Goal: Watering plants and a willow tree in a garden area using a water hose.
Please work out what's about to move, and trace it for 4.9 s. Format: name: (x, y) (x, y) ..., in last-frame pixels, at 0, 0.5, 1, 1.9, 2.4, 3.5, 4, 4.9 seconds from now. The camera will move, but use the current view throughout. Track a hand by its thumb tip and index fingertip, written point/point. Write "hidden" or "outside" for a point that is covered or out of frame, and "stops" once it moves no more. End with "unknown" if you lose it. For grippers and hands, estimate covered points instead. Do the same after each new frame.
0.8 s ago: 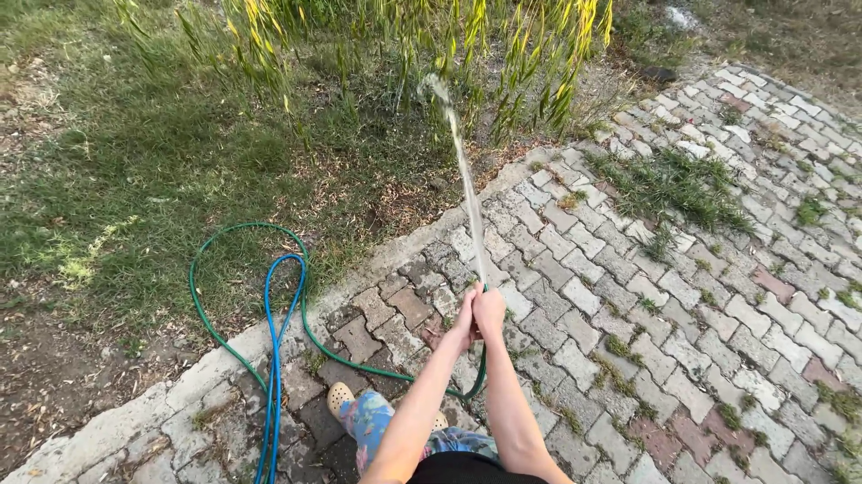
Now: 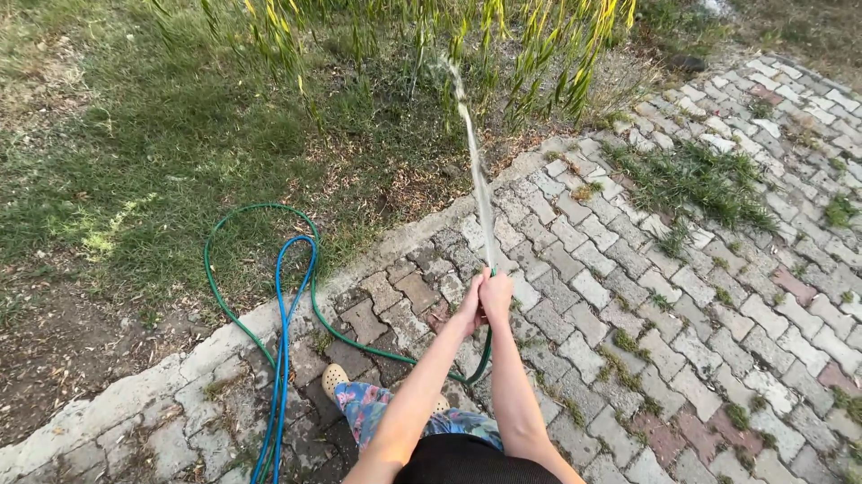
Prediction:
green garden hose: (486, 352) (493, 364) (496, 369) (473, 370) (473, 366) (476, 365) (474, 368) (483, 376)
left hand: (480, 274)/(498, 290) (488, 285)/(506, 307) (489, 288)/(507, 311) (446, 290)/(469, 300) (448, 286)/(473, 297) (457, 286)/(479, 301) (451, 288)/(475, 300) (466, 291)/(486, 309)
right hand: (485, 264)/(491, 281) (491, 279)/(498, 291) (492, 287)/(497, 302) (450, 286)/(459, 300) (453, 281)/(461, 296) (463, 282)/(470, 295) (457, 282)/(465, 294) (469, 289)/(476, 301)

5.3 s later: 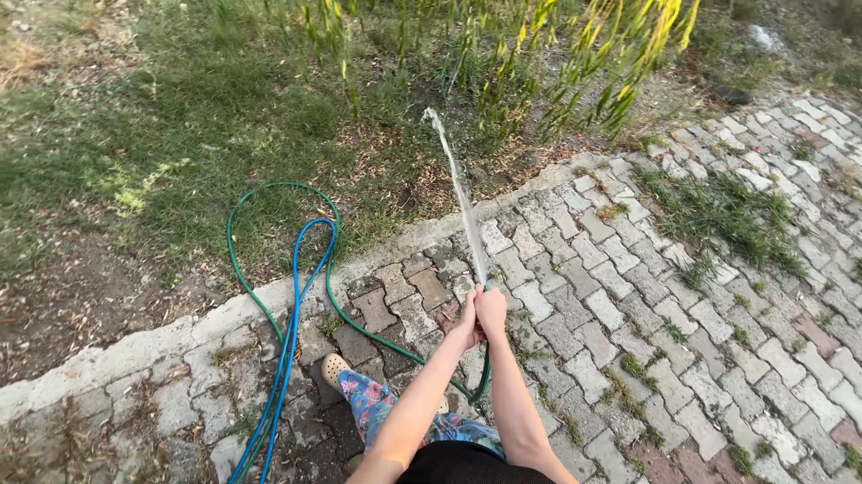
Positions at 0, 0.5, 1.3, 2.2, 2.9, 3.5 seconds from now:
green garden hose: (486, 368) (489, 371) (487, 368) (489, 366) (498, 382) (492, 371)
left hand: (475, 286)/(493, 306) (479, 288)/(494, 311) (476, 284)/(495, 308) (481, 283)/(496, 305) (497, 296)/(513, 322) (487, 292)/(506, 313)
right hand: (479, 283)/(483, 296) (483, 284)/(489, 302) (481, 282)/(487, 297) (483, 281)/(489, 298) (501, 296)/(504, 311) (494, 287)/(499, 304)

